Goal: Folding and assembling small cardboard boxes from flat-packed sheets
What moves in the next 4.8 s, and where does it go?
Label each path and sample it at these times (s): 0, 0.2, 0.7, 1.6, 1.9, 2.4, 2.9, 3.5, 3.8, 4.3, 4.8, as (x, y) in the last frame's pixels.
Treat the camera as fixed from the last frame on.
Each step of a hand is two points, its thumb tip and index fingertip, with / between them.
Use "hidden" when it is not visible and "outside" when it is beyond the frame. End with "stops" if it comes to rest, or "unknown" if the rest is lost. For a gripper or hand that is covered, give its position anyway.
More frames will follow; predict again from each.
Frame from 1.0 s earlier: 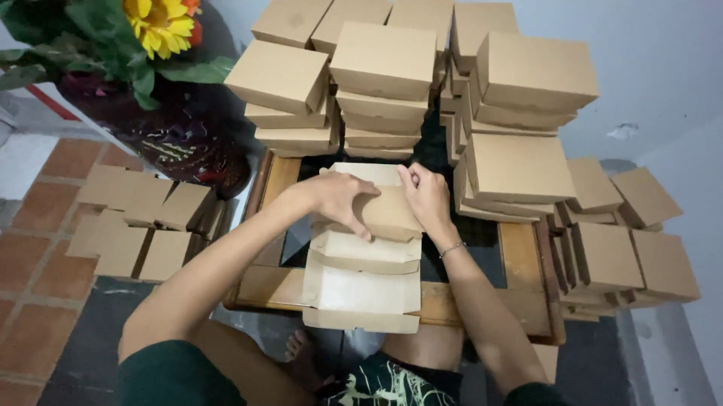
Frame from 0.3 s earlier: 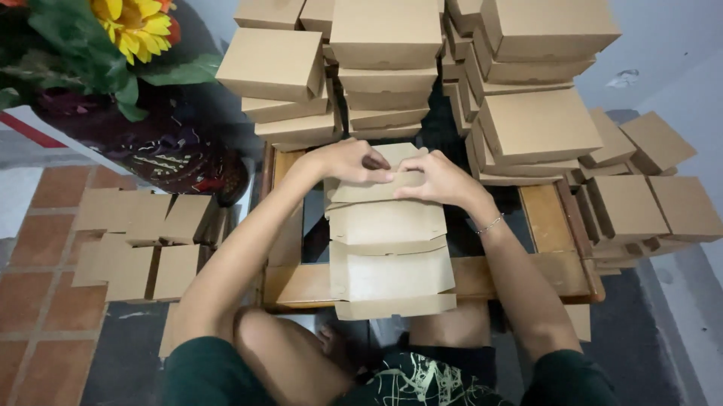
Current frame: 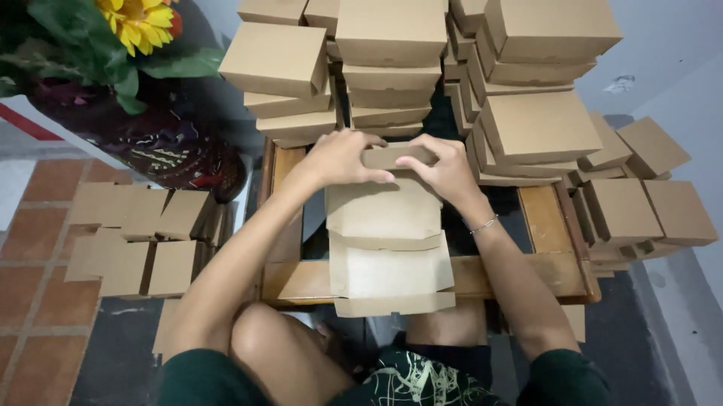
flat brown die-cut cardboard box sheet: (384, 197) (382, 191) (378, 187) (387, 182) (388, 180) (393, 200) (392, 203) (393, 196) (380, 193) (387, 200) (387, 211)
left hand: (390, 177)/(384, 147) (365, 160)/(364, 130) (365, 145)/(363, 140) (348, 120)/(378, 143) (369, 139)/(378, 142) (385, 166)/(400, 160) (385, 171)/(400, 159) (383, 169)/(399, 160) (383, 171)/(398, 160) (385, 181)/(396, 164) (388, 186)/(393, 169)
right hand: (397, 160)/(408, 149) (400, 145)/(415, 133) (386, 175)/(390, 176) (377, 207)/(381, 190) (374, 207)/(381, 194) (375, 214)/(381, 201) (381, 231)/(385, 213) (370, 231)/(371, 210) (390, 234)/(375, 204) (424, 153)/(397, 159) (396, 169)/(395, 161)

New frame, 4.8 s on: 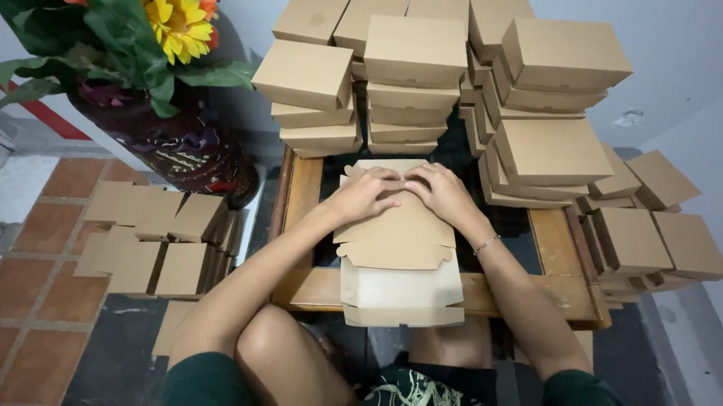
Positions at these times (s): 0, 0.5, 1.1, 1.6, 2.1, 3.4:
left hand: (398, 203)/(404, 187) (395, 208)/(386, 178) (382, 183)/(382, 182) (381, 183)/(380, 182) (396, 193)/(399, 186) (431, 244)/(438, 210)
right hand: (408, 187)/(406, 180) (400, 206)/(407, 184) (414, 182)/(413, 178) (423, 182)/(422, 179) (429, 185)/(429, 182) (405, 181)/(416, 179)

